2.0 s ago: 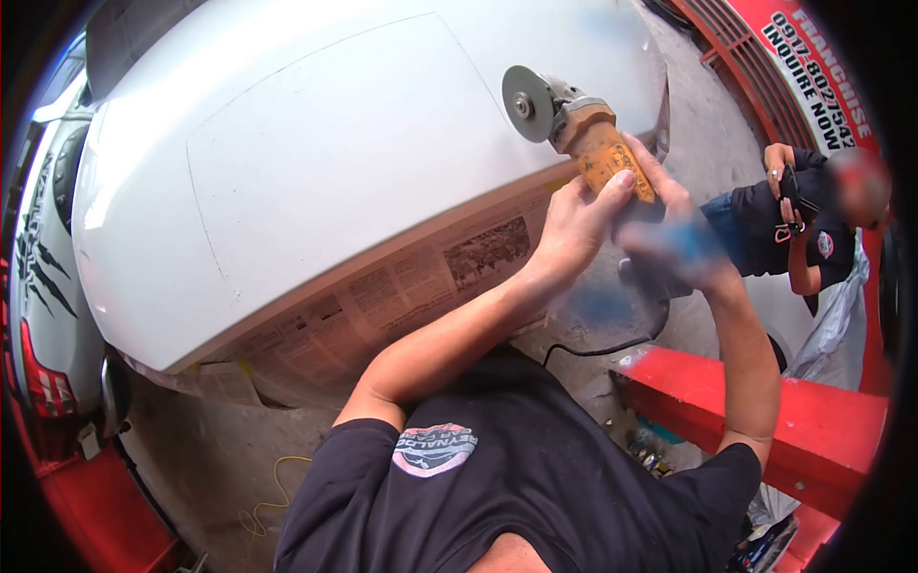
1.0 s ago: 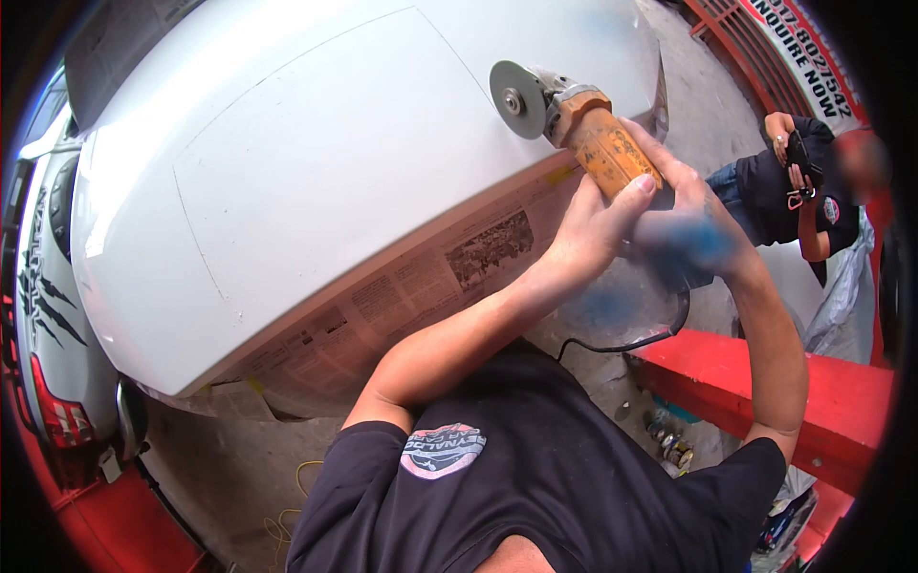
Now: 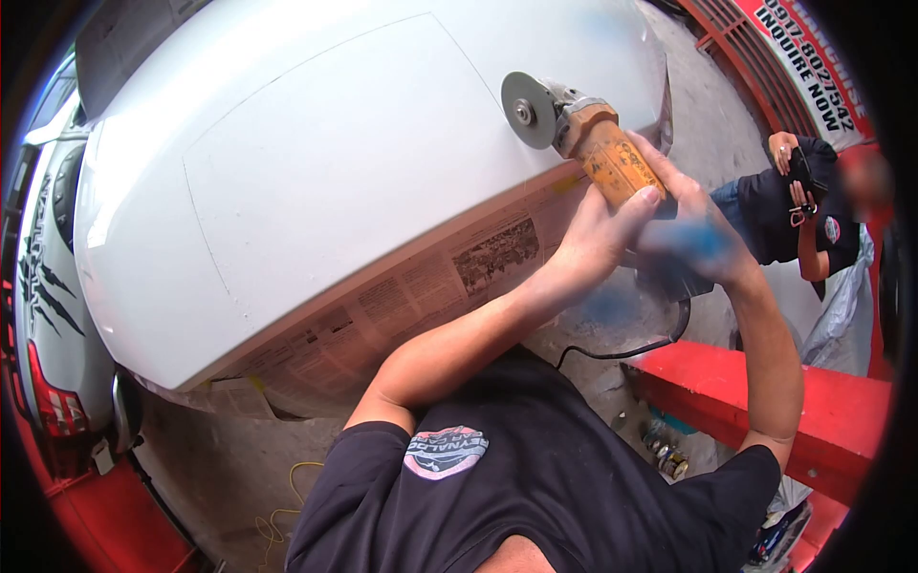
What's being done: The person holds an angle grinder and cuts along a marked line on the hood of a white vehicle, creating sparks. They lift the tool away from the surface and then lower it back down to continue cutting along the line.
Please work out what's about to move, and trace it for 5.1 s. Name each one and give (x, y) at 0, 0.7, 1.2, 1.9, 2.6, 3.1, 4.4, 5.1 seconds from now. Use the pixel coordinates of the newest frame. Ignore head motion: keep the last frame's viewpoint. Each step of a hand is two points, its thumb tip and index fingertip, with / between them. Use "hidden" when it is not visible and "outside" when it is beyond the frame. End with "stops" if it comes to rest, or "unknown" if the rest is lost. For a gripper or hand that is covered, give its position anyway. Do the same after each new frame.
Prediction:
orange corded angle grinder: (615, 165) (611, 156) (606, 153) (604, 147) (596, 142) (592, 142) (587, 146) (585, 148)
left hand: (653, 188)/(644, 176) (647, 176)/(640, 169) (641, 172)/(635, 164) (639, 163)/(636, 161) (627, 160)/(628, 158) (623, 158)/(627, 159) (617, 160)/(622, 170) (616, 163)/(624, 172)
right hand: (645, 230)/(634, 137) (639, 221)/(628, 128) (641, 221)/(622, 131) (634, 203)/(623, 117) (624, 200)/(612, 117) (622, 201)/(610, 117) (621, 209)/(608, 121) (619, 210)/(605, 122)

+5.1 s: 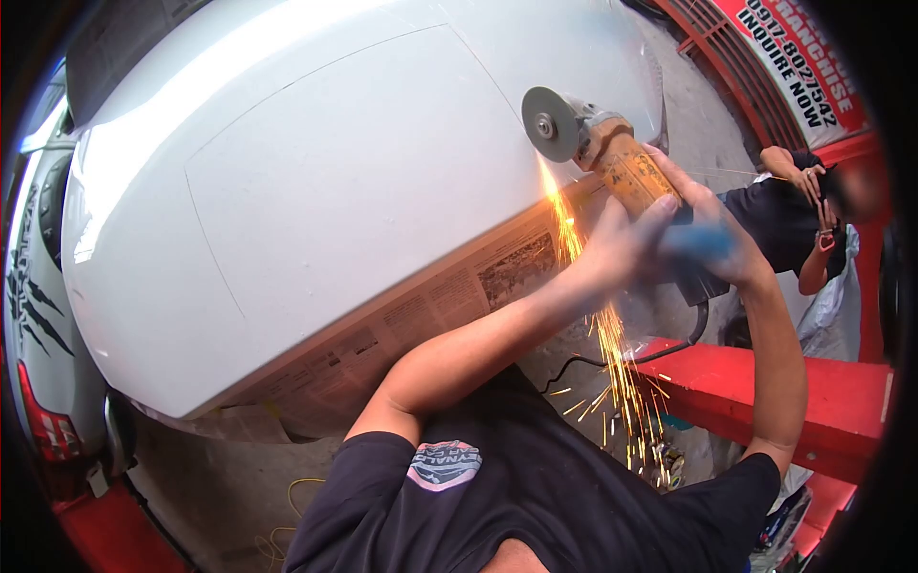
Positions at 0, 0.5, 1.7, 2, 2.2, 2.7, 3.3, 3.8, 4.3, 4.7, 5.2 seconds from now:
orange corded angle grinder: (633, 175) (629, 175) (626, 182) (624, 174) (622, 171) (622, 170) (624, 177) (622, 165) (621, 155) (622, 163) (618, 156)
right hand: (667, 238)/(648, 149) (663, 239)/(644, 149) (661, 247)/(641, 153) (659, 242)/(641, 149) (658, 240)/(640, 145) (657, 237)/(639, 143) (662, 248)/(640, 150) (661, 233)/(639, 138) (658, 224)/(638, 130) stops

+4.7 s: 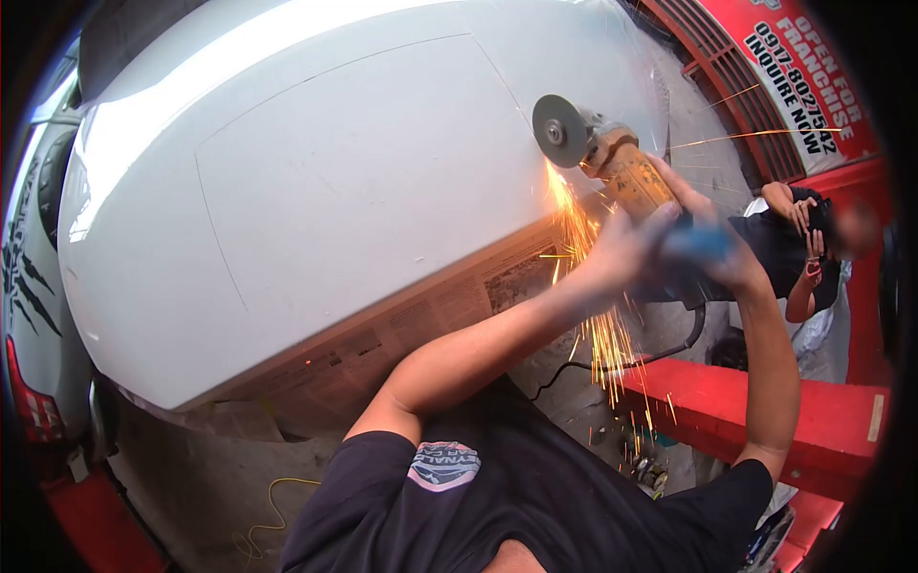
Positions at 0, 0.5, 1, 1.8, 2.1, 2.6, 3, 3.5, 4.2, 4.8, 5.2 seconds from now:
orange corded angle grinder: (634, 182) (631, 175) (626, 164) (630, 171) (626, 159) (623, 151) (626, 157) (627, 165) (622, 147) (625, 157) (630, 161)
left hand: (669, 202)/(661, 216) (669, 196)/(661, 203) (664, 185)/(657, 194) (666, 193)/(658, 200) (662, 180)/(657, 187) (656, 169)/(651, 177) (662, 176)/(658, 187) (664, 183)/(659, 193) (657, 162)/(651, 170) (659, 170)/(653, 175) (664, 181)/(659, 184)
right hand: (669, 244)/(650, 158) (666, 237)/(647, 153) (661, 225)/(644, 142) (665, 233)/(646, 150) (658, 221)/(642, 140) (659, 211)/(639, 135) (661, 219)/(641, 138) (660, 225)/(645, 143) (655, 203)/(635, 129) (660, 210)/(642, 132) (663, 220)/(645, 137)

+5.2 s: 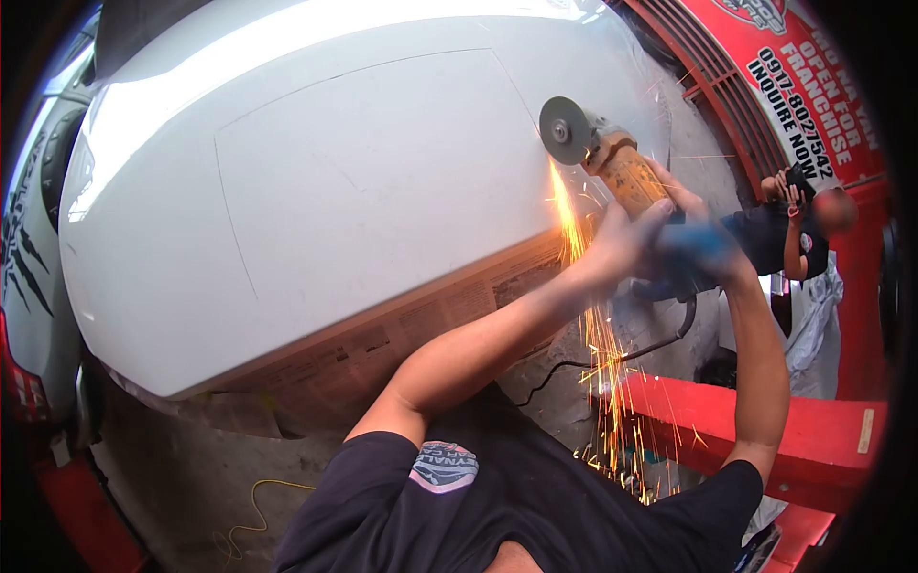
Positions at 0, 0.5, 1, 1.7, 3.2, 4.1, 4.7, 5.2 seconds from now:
orange corded angle grinder: (633, 180) (631, 175) (624, 158) (622, 153) (614, 140) (608, 132) (603, 123) (610, 139)
left hand: (664, 200)/(658, 204) (663, 191)/(660, 196) (655, 175)/(648, 188) (651, 166)/(644, 174) (645, 154)/(638, 167) (637, 145)/(637, 163) (633, 134)/(634, 153) (642, 148)/(642, 167)
right hand: (661, 236)/(647, 160) (659, 230)/(647, 157) (653, 213)/(639, 143) (652, 204)/(635, 136) (644, 191)/(628, 125) (638, 181)/(624, 119) (635, 171)/(621, 109) (640, 189)/(627, 122)

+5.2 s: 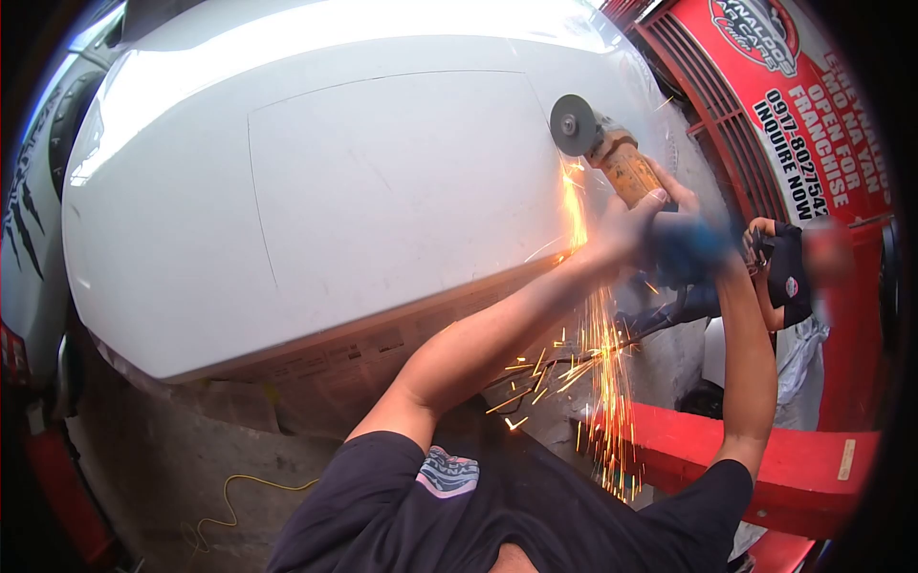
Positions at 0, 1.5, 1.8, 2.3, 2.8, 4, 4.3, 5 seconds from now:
orange corded angle grinder: (631, 175) (693, 187) (731, 267) (737, 335) (744, 311) (642, 144) stops
left hand: (660, 186)/(656, 202) (703, 226)/(682, 219) (679, 363)/(674, 334) (531, 429)/(524, 411) (701, 336)/(675, 336) (667, 146)/(669, 170) stops
right hand: (655, 222)/(647, 160) (691, 245)/(697, 190) (725, 310)/(731, 273) (729, 370)/(730, 334) (737, 352)/(750, 294) (672, 186)/(651, 136) stops

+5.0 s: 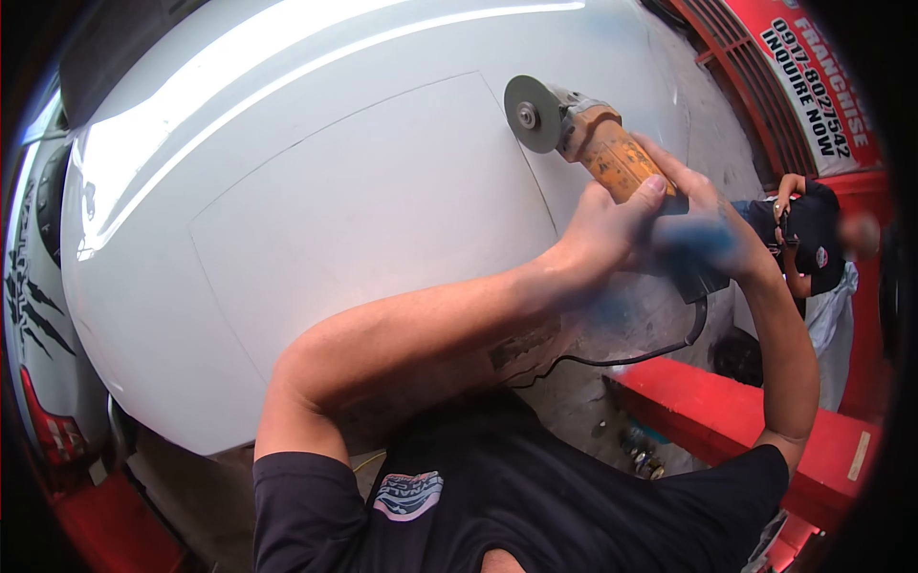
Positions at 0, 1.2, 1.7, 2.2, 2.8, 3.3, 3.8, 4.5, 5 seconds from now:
orange corded angle grinder: (621, 163) (618, 163) (617, 162) (618, 161) (616, 159) (617, 158) (615, 161) (612, 152) (605, 141)
left hand: (657, 174)/(661, 197) (657, 180)/(660, 198) (655, 176)/(663, 194) (655, 174)/(663, 196) (654, 171)/(666, 192) (652, 171)/(660, 191) (652, 178)/(664, 195) (649, 163)/(661, 187) (643, 150)/(655, 173)
right hand: (658, 229)/(638, 139) (656, 235)/(637, 141) (653, 233)/(638, 141) (658, 233)/(637, 138) (656, 229)/(638, 141) (656, 224)/(639, 137) (655, 234)/(635, 144) (651, 218)/(632, 133) (650, 202)/(629, 119)

